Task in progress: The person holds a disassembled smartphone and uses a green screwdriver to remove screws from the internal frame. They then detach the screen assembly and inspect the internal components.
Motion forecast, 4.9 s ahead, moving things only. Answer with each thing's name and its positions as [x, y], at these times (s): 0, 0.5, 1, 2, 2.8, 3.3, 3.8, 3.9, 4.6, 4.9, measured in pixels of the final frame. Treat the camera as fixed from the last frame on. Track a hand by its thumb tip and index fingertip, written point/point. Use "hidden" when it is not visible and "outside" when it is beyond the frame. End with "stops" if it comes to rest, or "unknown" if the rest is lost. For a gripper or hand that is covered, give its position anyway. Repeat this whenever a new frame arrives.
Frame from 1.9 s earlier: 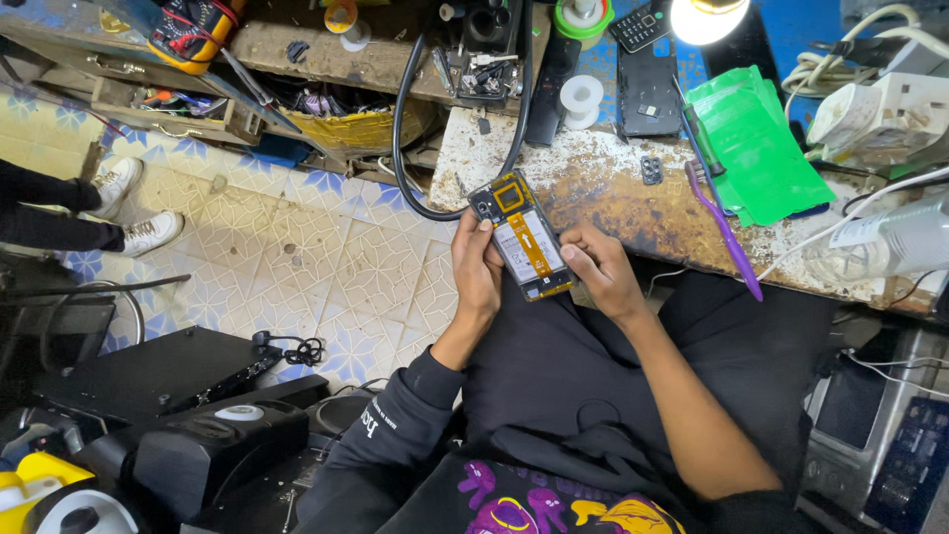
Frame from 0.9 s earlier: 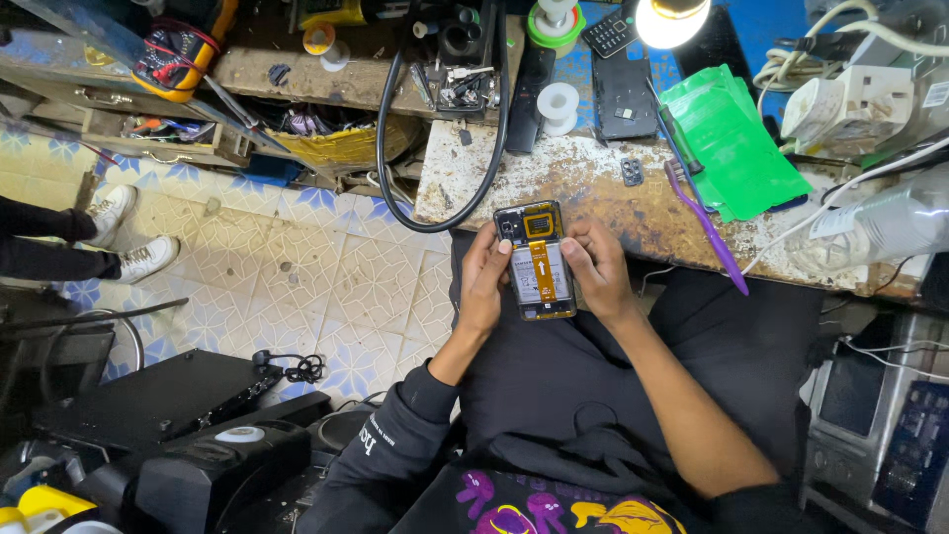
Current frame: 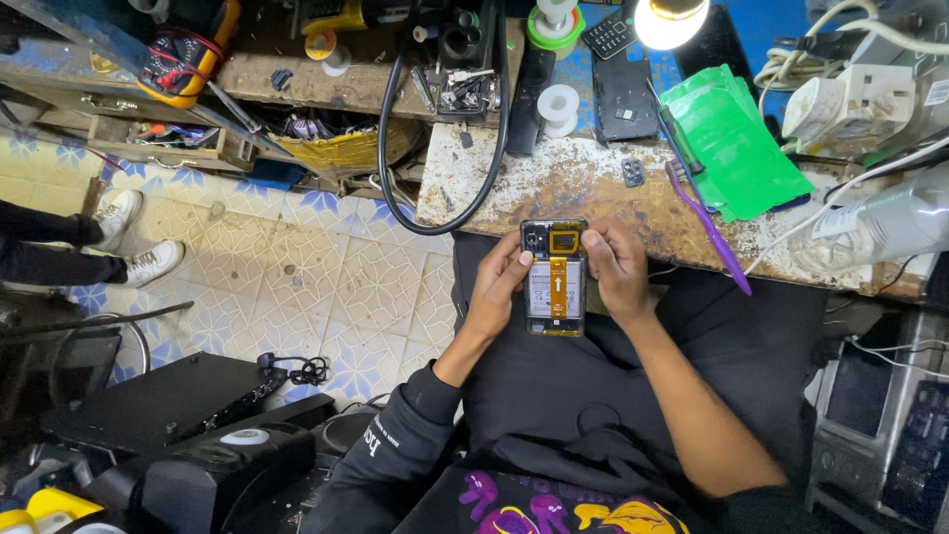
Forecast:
smartphone with back cover removed: [553, 277] [552, 289] [544, 288] [509, 252] [544, 229] [572, 210] [576, 207] [565, 211] [492, 261] [493, 262]
left hand: [525, 263]/[541, 242] [513, 255]/[532, 273] [508, 247]/[517, 279] [452, 239]/[484, 239] [522, 248]/[534, 255] [569, 286]/[566, 289] [572, 281]/[560, 302] [557, 270]/[553, 244] [461, 264]/[510, 215] [458, 267]/[514, 216]
right hand: [594, 236]/[587, 258] [577, 244]/[575, 263] [569, 245]/[562, 262] [547, 256]/[553, 290] [585, 240]/[585, 278] [607, 230]/[601, 266] [618, 234]/[609, 268] [600, 241]/[593, 268] [514, 330]/[526, 318] [512, 332]/[520, 324]

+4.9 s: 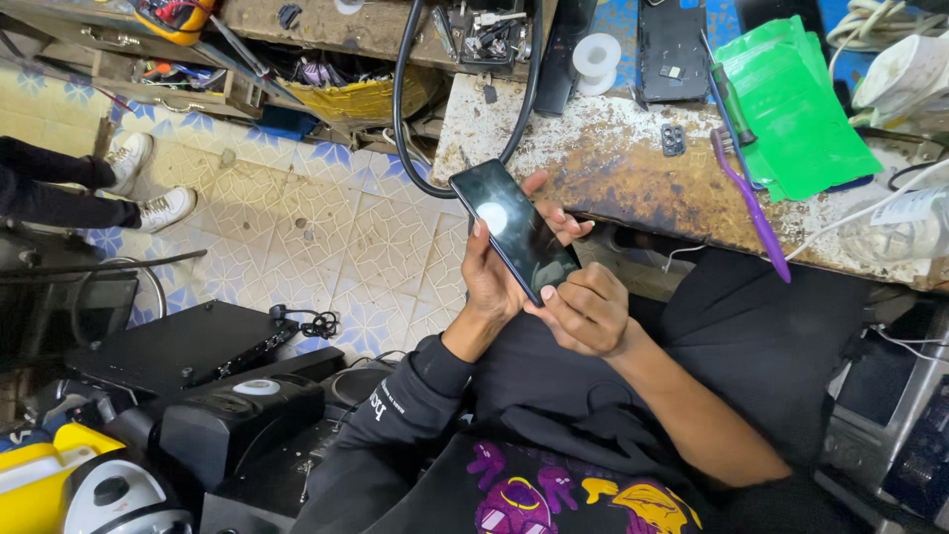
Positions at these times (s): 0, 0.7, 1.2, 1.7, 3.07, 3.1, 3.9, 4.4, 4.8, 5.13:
left hand: [477, 235]/[541, 181] [474, 224]/[569, 194] [479, 222]/[571, 199] [478, 220]/[569, 203] [474, 215]/[563, 207] [474, 215]/[564, 208] [523, 251]/[531, 223] [533, 262]/[537, 242] [534, 260]/[542, 241] [509, 220]/[526, 196]
right hand: [532, 308]/[541, 301] [535, 314]/[556, 282] [536, 308]/[559, 284] [540, 300]/[554, 282] [547, 287]/[553, 277] [547, 286]/[553, 277] [552, 280]/[564, 250] [562, 282]/[570, 266] [568, 281]/[574, 265] [586, 251]/[581, 249]

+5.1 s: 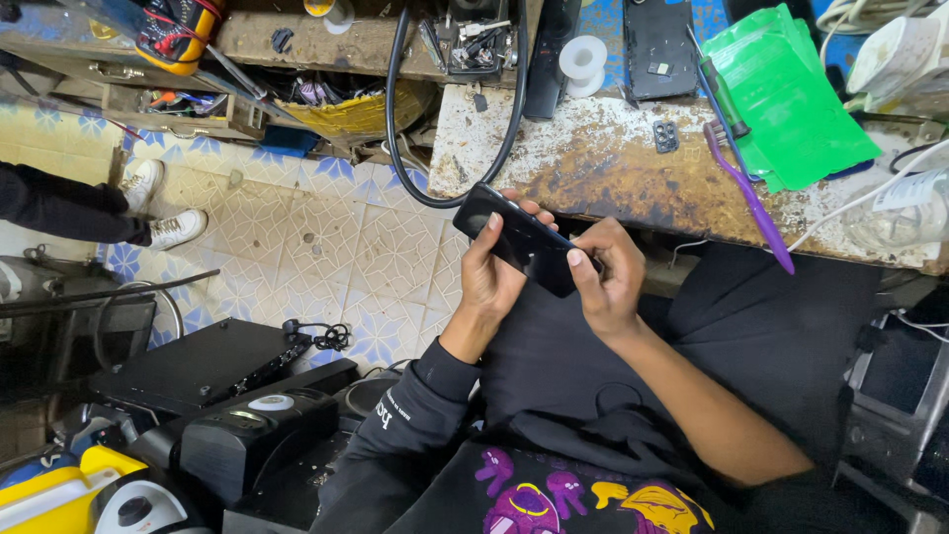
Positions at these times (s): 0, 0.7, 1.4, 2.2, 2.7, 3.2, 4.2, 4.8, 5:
smartphone with back cover removed: [522, 242] [530, 243] [539, 263] [533, 256] [531, 252] [552, 249] [560, 242] stops
left hand: [502, 226]/[518, 201] [554, 249]/[557, 218] [554, 270]/[549, 247] [548, 251]/[534, 226] [551, 251]/[544, 234] [541, 254]/[544, 233] [552, 253]/[545, 209] [541, 246]/[540, 207] [540, 243]/[539, 206]
right hand: [579, 253]/[575, 251] [571, 237]/[554, 240] [585, 261]/[561, 256] [574, 271]/[561, 263] [575, 265]/[558, 267] [598, 258]/[577, 265] [585, 228]/[564, 246] [579, 228]/[559, 249] [576, 228]/[556, 249]

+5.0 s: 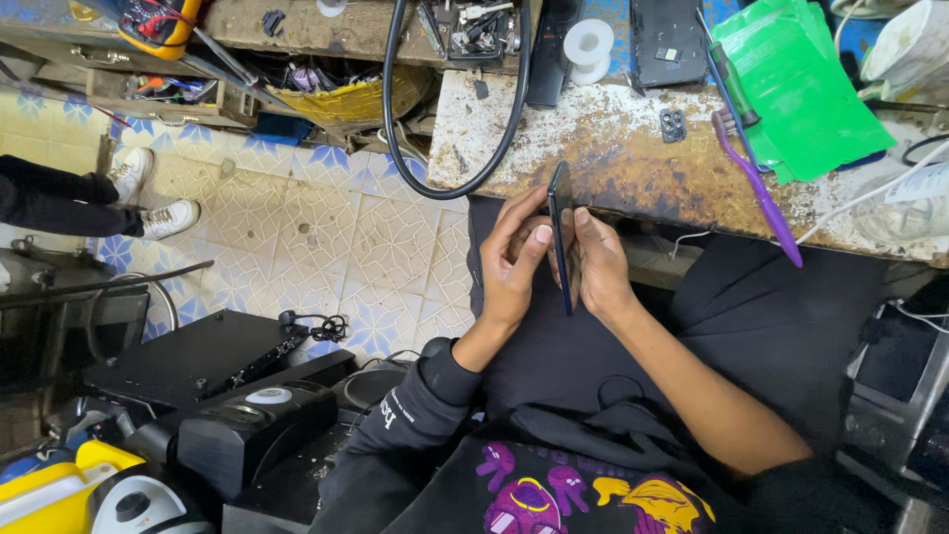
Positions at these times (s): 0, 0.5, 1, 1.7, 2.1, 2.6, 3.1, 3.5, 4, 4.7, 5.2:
smartphone with back cover removed: [562, 237] [562, 236] [592, 216] [599, 212] [618, 203] [615, 204] [573, 231] stops
left hand: [543, 237]/[542, 199] [545, 235]/[543, 198] [582, 246]/[561, 257] [578, 241]/[563, 255] [599, 260]/[570, 276] [596, 260]/[568, 275] [530, 244]/[536, 278] stops
right hand: [579, 220]/[559, 242] [582, 220]/[558, 247] [627, 219]/[607, 247] [633, 216]/[617, 248] [651, 214]/[620, 222] [647, 216]/[620, 223] [622, 233]/[615, 270] [623, 232]/[614, 273] [625, 237]/[613, 273] [623, 238]/[609, 272] [624, 238]/[605, 268]

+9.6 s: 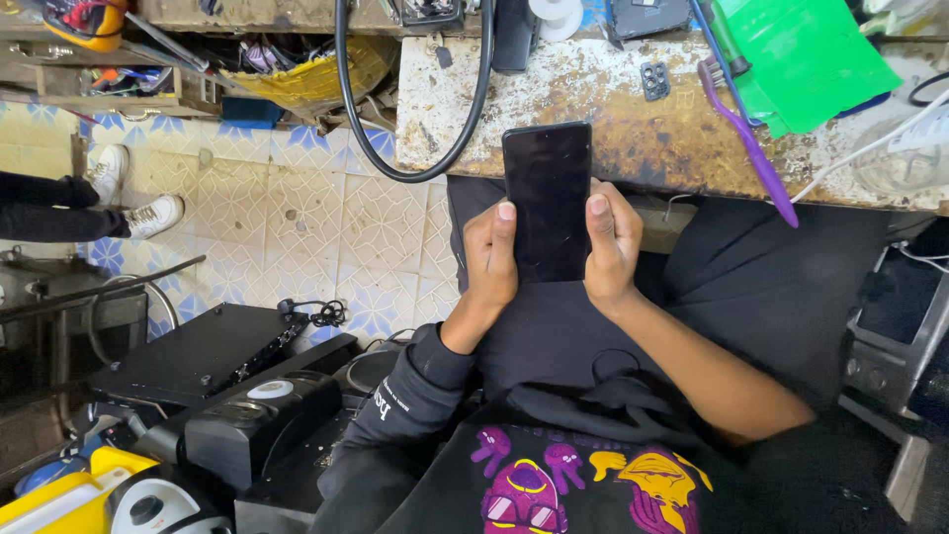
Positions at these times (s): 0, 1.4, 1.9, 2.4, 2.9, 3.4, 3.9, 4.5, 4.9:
smartphone with back cover removed: [547, 202] [545, 150] [543, 160] [547, 174] [559, 202] [563, 201] [568, 201] [566, 208] [567, 209]
small black camera lens cover: [654, 82] [650, 84] [644, 92] [630, 107] [582, 155] [566, 154] [568, 157] [571, 161] [572, 165]
left hand: [501, 215]/[513, 254] [480, 131]/[585, 89] [485, 133]/[594, 106] [493, 136]/[606, 125] [538, 160]/[618, 194] [547, 163]/[625, 190] [555, 158]/[616, 177] [567, 169]/[603, 174] [567, 169]/[603, 169]
right hand: [601, 202]/[586, 237] [639, 118]/[665, 75] [655, 119]/[657, 69] [641, 124]/[643, 110] [601, 171]/[585, 145] [583, 163]/[583, 143] [579, 163]/[585, 141] [581, 159]/[585, 145] [578, 161]/[579, 156]

